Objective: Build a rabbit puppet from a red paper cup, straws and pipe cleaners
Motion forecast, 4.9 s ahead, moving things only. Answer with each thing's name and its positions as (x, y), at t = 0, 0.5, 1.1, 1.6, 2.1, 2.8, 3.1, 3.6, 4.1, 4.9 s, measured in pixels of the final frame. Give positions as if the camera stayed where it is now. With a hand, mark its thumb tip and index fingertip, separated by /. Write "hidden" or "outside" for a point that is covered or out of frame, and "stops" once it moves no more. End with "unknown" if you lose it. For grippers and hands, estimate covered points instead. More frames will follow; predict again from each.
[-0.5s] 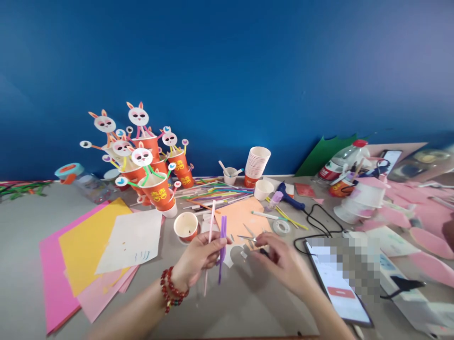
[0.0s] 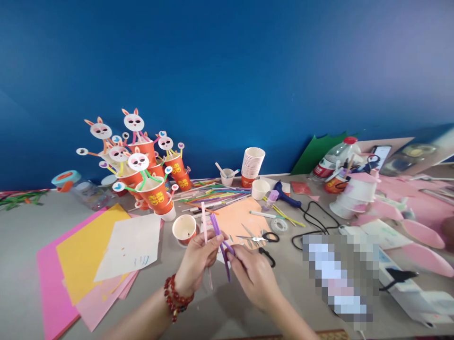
bunch of purple and pink straws: (216, 244) (215, 249) (213, 246) (214, 245) (215, 246) (217, 248) (220, 254) (222, 261) (221, 257) (219, 261)
left hand: (224, 233)/(227, 240) (222, 236)/(225, 248) (221, 235)/(220, 243) (221, 232)/(222, 242) (220, 230)/(224, 241) (222, 231)/(223, 243) (230, 244)/(227, 252) (235, 252)/(234, 259) (228, 251)/(224, 260) (221, 251)/(216, 269)
right hand: (231, 254)/(231, 266) (232, 263)/(241, 293) (226, 254)/(224, 259) (225, 253)/(223, 253) (224, 254)/(228, 258) (223, 270)/(236, 287) (242, 236)/(236, 243) (226, 236)/(225, 246) (228, 232)/(225, 242) (236, 227)/(233, 237)

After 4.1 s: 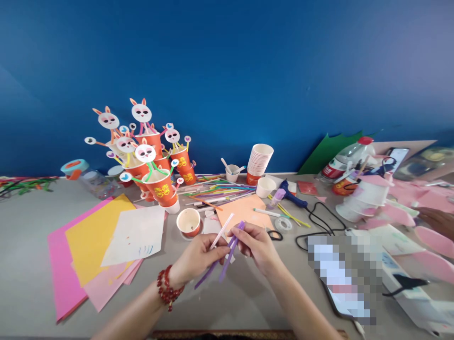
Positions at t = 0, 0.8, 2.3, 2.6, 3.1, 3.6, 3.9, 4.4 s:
black-handled scissors: (274, 235) (274, 235) (274, 235) (264, 240) (266, 242) (281, 252) (258, 261) (253, 256)
bunch of purple and pink straws: (224, 251) (223, 255) (226, 252) (216, 240) (209, 232) (210, 225) (217, 228) (218, 230)
left hand: (232, 246)/(228, 255) (225, 246)/(219, 262) (238, 249)/(233, 258) (225, 234)/(224, 242) (216, 220)/(219, 226) (219, 213)/(220, 220) (226, 217)/(228, 224) (228, 220)/(228, 227)
right hand: (232, 227)/(228, 237) (241, 223)/(237, 232) (229, 228)/(226, 237) (265, 237)/(266, 236) (277, 247)/(275, 246) (272, 257)/(279, 255) (259, 278)/(265, 265) (256, 270)/(263, 260)

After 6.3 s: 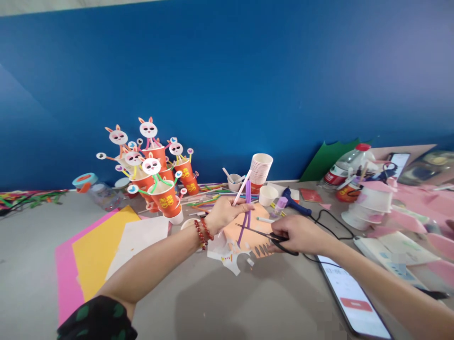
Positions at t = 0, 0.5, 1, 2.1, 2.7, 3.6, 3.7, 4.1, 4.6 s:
black-handled scissors: (273, 238) (271, 239) (239, 273) (244, 269) (244, 269) (244, 266) (247, 263) (260, 261) (260, 269)
bunch of purple and pink straws: (245, 208) (235, 206) (207, 214) (199, 258) (202, 258) (200, 256) (202, 253) (208, 234) (229, 264)
left hand: (258, 206)/(254, 211) (244, 202)/(241, 209) (211, 206)/(214, 207) (208, 262)/(216, 262) (214, 267)/(221, 264) (216, 260)/(219, 259) (215, 256)/(219, 255) (213, 230)/(218, 234) (238, 266)/(233, 277)
right hand: (268, 246)/(288, 239) (274, 247)/(285, 243) (239, 285)/(239, 295) (246, 290)/(239, 290) (251, 293)/(240, 293) (244, 282)/(252, 287) (243, 273)/(252, 282) (256, 269)/(267, 275) (265, 278)/(270, 273)

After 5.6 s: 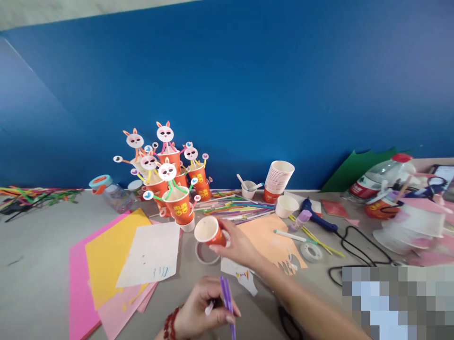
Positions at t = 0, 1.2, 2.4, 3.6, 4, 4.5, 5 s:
bunch of purple and pink straws: (227, 302) (231, 307) (245, 287) stops
red paper cup: (210, 233) (208, 244) stops
left hand: (237, 319)/(240, 318) (241, 326)/(245, 322) (241, 265)/(246, 273) (249, 275)/(255, 286) (251, 271)/(257, 282) (254, 271)/(259, 280) (254, 265)/(256, 279)
right hand: (212, 247)/(213, 220) (208, 261)/(210, 232) (248, 265)/(250, 272) (247, 259)/(253, 263) stops

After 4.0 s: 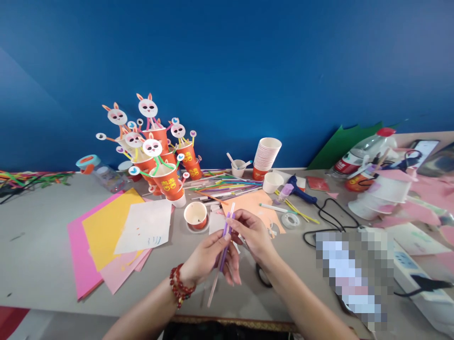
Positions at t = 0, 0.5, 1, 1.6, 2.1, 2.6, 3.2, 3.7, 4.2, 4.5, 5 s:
bunch of purple and pink straws: (223, 248) (222, 246) (223, 246) (223, 241) (222, 246) (224, 245) (223, 251) (211, 244) (213, 247) (213, 244) (212, 237)
roll of clear tape: (291, 220) (291, 220) (291, 220) (291, 220) (291, 220) (291, 220) (291, 220) (291, 222) (291, 221) (285, 223) (238, 246)
left hand: (231, 233)/(237, 242) (233, 233)/(239, 241) (234, 228)/(236, 240) (234, 228)/(235, 239) (236, 233)/(238, 242) (236, 230)/(236, 241) (237, 236)/(236, 251) (222, 231)/(222, 243) (223, 236)/(223, 249) (225, 231)/(224, 244) (218, 221)/(222, 231)
right hand: (228, 219)/(235, 226) (227, 220)/(233, 225) (228, 220)/(234, 226) (228, 220)/(225, 220) (227, 221)/(225, 230) (228, 222)/(226, 227) (228, 228)/(227, 236) (288, 229)/(284, 224) (296, 226)/(292, 224) (293, 230)/(290, 228) (250, 258)/(245, 252)

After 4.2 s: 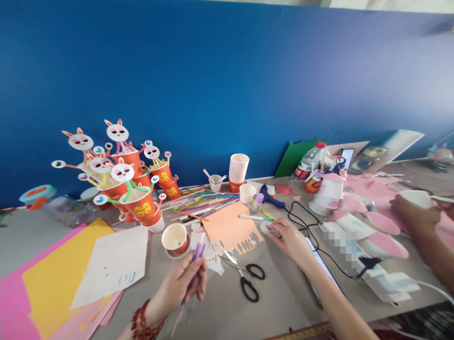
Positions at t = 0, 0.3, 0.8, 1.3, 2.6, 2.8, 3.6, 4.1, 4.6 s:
bunch of purple and pink straws: (194, 271) (193, 267) (191, 260) (191, 266) (180, 242) (183, 246) (197, 245) (202, 249) (183, 237)
roll of clear tape: (267, 228) (260, 230) (216, 264) (205, 260) (194, 265) (193, 270) (197, 283) (199, 289) (189, 271)
left hand: (203, 256)/(205, 271) (204, 251)/(205, 264) (196, 241)/(201, 251) (194, 240)/(199, 252) (184, 244)/(193, 249) (186, 249)/(194, 253) (197, 251)/(198, 260) (200, 256)/(200, 267) (185, 244)/(190, 247)
right hand: (271, 231)/(267, 230) (266, 236)/(264, 235) (230, 274)/(225, 269) (218, 269)/(213, 262) (197, 284)/(201, 274) (194, 287)/(204, 281) (209, 278)/(206, 281) (210, 282)/(212, 282) (214, 270)/(215, 279)

